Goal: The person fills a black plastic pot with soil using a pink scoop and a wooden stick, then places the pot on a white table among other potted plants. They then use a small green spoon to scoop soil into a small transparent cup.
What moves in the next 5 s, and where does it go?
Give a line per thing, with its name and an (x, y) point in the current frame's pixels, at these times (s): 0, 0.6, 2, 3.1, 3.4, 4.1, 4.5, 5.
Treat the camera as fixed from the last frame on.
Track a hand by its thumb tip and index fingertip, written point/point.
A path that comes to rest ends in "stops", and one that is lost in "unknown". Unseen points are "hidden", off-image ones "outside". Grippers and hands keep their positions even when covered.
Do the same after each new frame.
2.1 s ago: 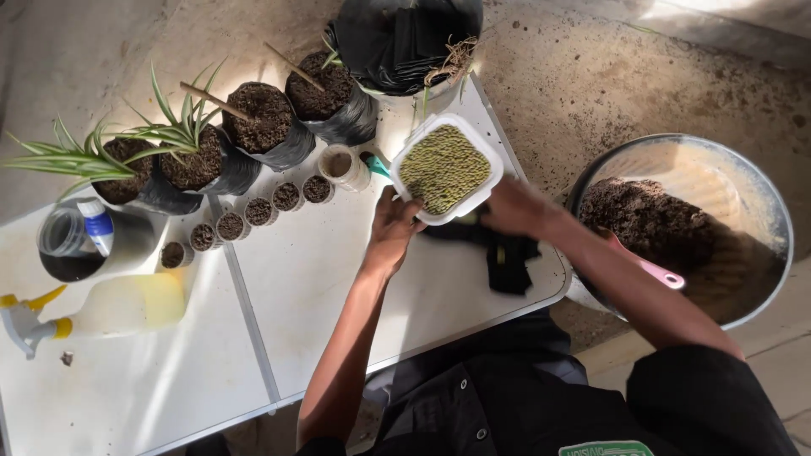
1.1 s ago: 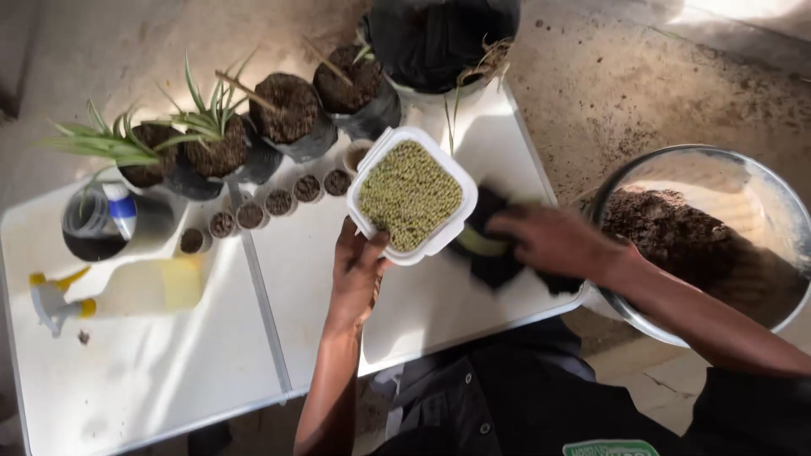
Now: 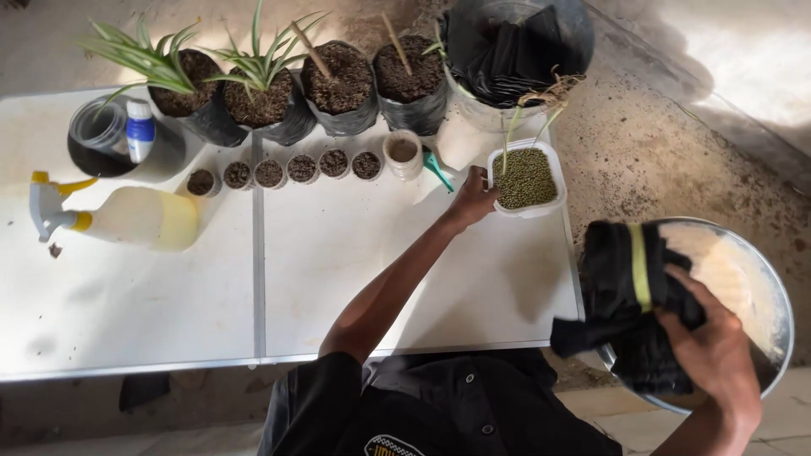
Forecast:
black cloth with yellow stripe: (630, 298) (444, 249) (219, 302) stops
small transparent plastic cup: hidden hidden (413, 152) (407, 153) (462, 99) hidden hidden hidden
left hand: (501, 190)/(490, 181) (396, 260)/(404, 269) (427, 160)/(395, 126) (427, 167)/(406, 137) (433, 167)/(395, 126) (432, 147)/(401, 105) (428, 145)/(408, 110) (419, 145)/(400, 114)
right hand: (662, 314)/(667, 266) (452, 268)/(453, 225) (405, 167)/(420, 133) (395, 167)/(420, 137) (445, 99)/(442, 85) (524, 75)/(526, 58) (534, 79)/(531, 59) (535, 46)/(536, 33)

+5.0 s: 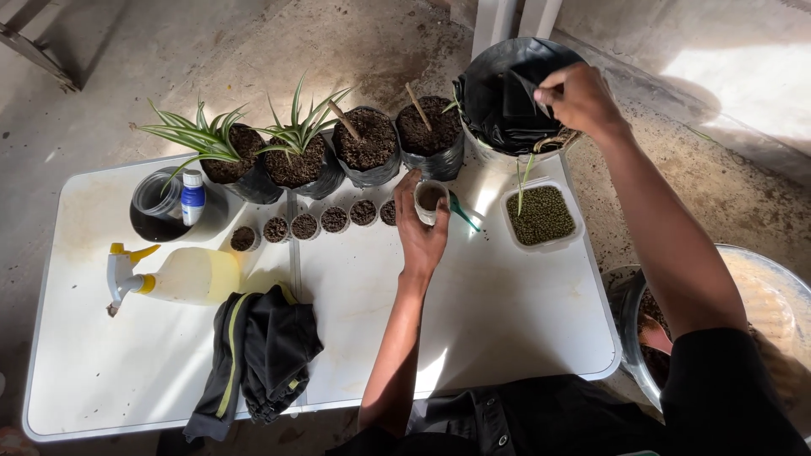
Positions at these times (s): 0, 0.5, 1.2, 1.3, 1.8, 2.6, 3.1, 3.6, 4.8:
pink plastic scoop: (655, 336) (655, 336) (655, 336) (655, 336) (655, 336) (671, 312) (661, 312) (718, 317) (751, 333)
small transparent plastic cup: hidden hidden (429, 196) (431, 188) (515, 254) (642, 327) (632, 319) (614, 324) (458, 278)
left hand: (440, 199)/(421, 173) (454, 203)/(417, 176) (457, 207)/(427, 187) (455, 207)/(426, 186) (530, 268)/(502, 231) (662, 344)/(644, 303) (653, 335)/(629, 296) (635, 338)/(607, 304) (482, 279)/(443, 267)
right hand: (538, 102)/(538, 90) (518, 112)/(505, 88) (426, 216)/(432, 177) (425, 210)/(431, 171) (518, 280)/(522, 227) (674, 327)/(678, 335) (676, 327)/(671, 327) (712, 310)/(743, 342) (471, 223)/(477, 217)

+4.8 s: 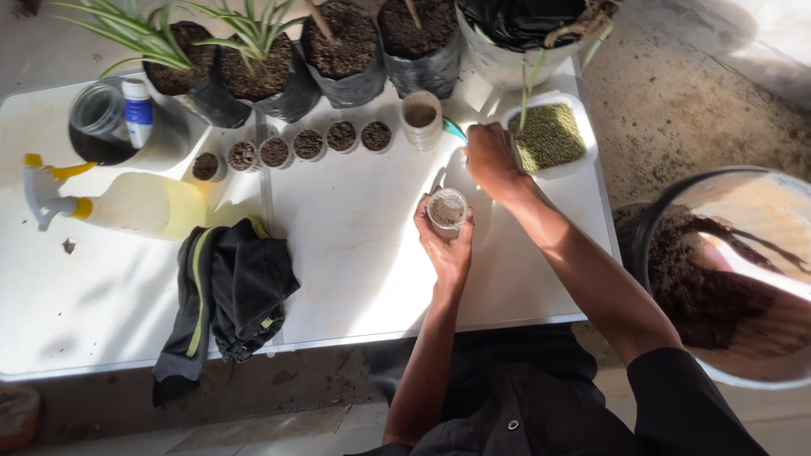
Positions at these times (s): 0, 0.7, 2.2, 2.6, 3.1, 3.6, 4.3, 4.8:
small green spoon: (455, 129) (684, 187) (704, 240) (601, 247) (466, 288) (480, 275) (477, 296) (479, 293)
small transparent plastic cup: (446, 210) (567, 242) (615, 250) (506, 262) (467, 273) (467, 279) (476, 288) (475, 282)
left hand: (473, 211)/(430, 198) (588, 253)/(560, 218) (634, 269)/(609, 228) (533, 273)/(507, 243) (489, 281)/(463, 258) (486, 287)/(456, 261) (494, 293)/(472, 269) (493, 294)/(468, 262)
right hand: (463, 152)/(470, 146) (708, 204)/(681, 193) (716, 244)/(708, 238) (627, 246)/(614, 239) (497, 276)/(496, 284) (510, 262)/(508, 266) (515, 307)/(502, 297) (505, 298)/(514, 300)

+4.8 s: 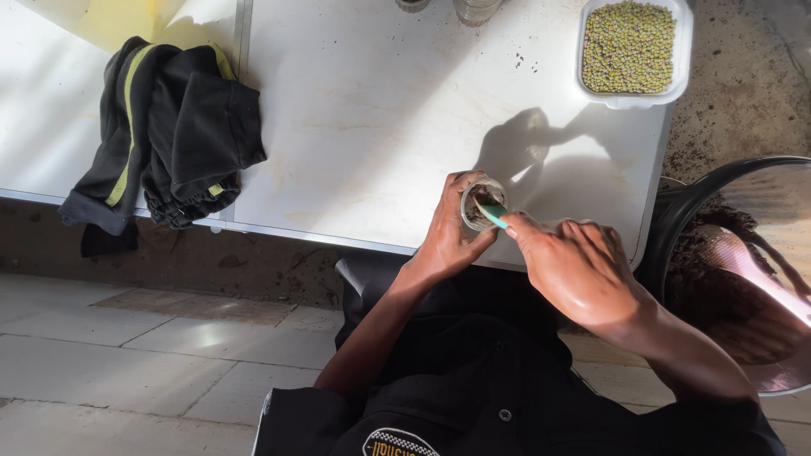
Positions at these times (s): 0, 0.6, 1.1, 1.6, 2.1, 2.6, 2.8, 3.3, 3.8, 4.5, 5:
small green spoon: (494, 214) (489, 213) (493, 208) (504, 202) (479, 215) (478, 223) (497, 209) (492, 216) (480, 224) (494, 205) (613, 193)
small transparent plastic cup: (483, 205) (481, 208) (484, 206) (482, 199) (481, 205) (480, 212) (487, 208) (486, 211) (480, 214) (486, 205) (519, 210)
left hand: (498, 224)/(483, 179) (501, 224)/(480, 178) (505, 221)/(488, 180) (502, 216)/(479, 178) (497, 223)/(481, 173) (500, 228)/(478, 188) (498, 228)/(489, 179) (505, 225)/(481, 185) (501, 228)/(481, 191) (502, 220)/(489, 180) (543, 234)/(516, 185)
right hand: (516, 231)/(523, 236) (508, 236)/(503, 229) (522, 232)/(511, 226) (528, 225)/(521, 223) (517, 238)/(501, 230) (524, 246)/(494, 239) (542, 241)/(511, 223) (538, 243)/(510, 228) (527, 247)/(496, 235) (520, 230)/(509, 226) (637, 214)/(641, 205)

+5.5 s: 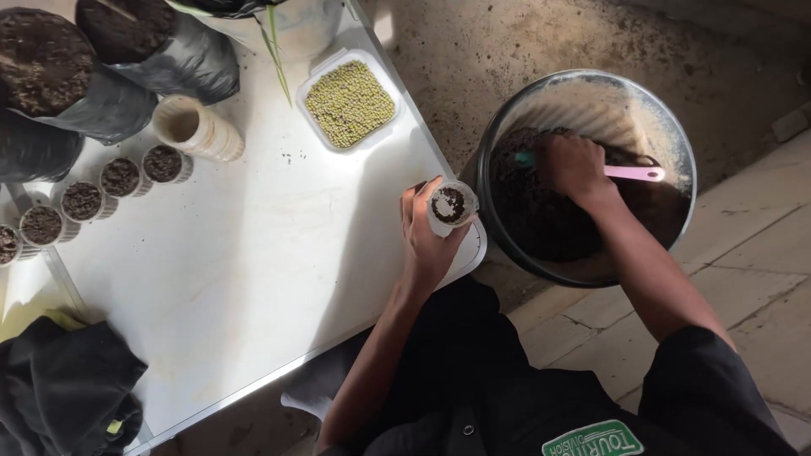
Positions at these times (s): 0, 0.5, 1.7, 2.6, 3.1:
small green spoon: (525, 158) hidden (469, 163) (329, 247) (356, 256)
small transparent plastic cup: (451, 205) (451, 205) (357, 246) (347, 251) (357, 249)
left hand: (474, 216)/(439, 180) (473, 215)/(440, 178) (384, 249)/(328, 225) (370, 247)/(329, 236) (380, 251)/(339, 236)
right hand: (544, 157)/(542, 151) (518, 170)/(523, 171) (481, 158)/(476, 156) (353, 241)/(346, 246) (385, 259)/(377, 253)

